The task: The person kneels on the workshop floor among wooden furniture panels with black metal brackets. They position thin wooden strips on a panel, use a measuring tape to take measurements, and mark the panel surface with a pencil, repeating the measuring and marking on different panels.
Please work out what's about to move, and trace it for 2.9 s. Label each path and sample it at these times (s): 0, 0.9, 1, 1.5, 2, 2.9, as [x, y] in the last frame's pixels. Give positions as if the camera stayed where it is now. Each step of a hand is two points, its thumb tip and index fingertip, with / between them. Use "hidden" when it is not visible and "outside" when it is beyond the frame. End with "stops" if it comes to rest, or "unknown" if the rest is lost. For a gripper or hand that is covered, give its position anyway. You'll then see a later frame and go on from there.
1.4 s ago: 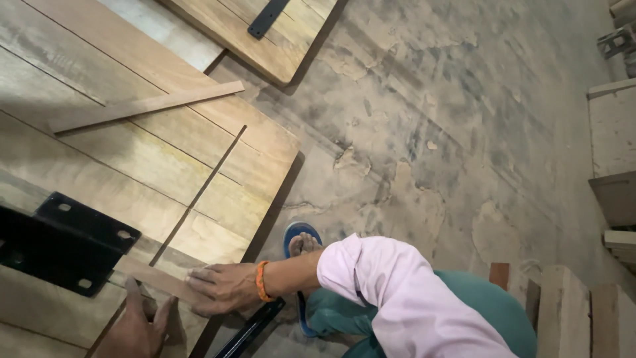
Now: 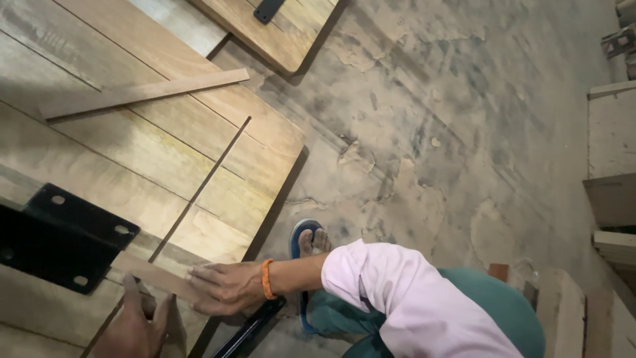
short thin wooden strip: [159, 278] [156, 279] [157, 279] [157, 280] [155, 280] [181, 300]
left hand: [169, 306]/[127, 279] [158, 307]/[116, 285] [157, 310]/[116, 288] [161, 312]/[124, 288] [158, 317]/[122, 294] [154, 326]/[133, 312]
right hand: [231, 304]/[195, 300] [219, 295]/[181, 306] [218, 293]/[181, 307] [213, 302]/[178, 306] [211, 300]/[178, 306] [249, 279]/[219, 294]

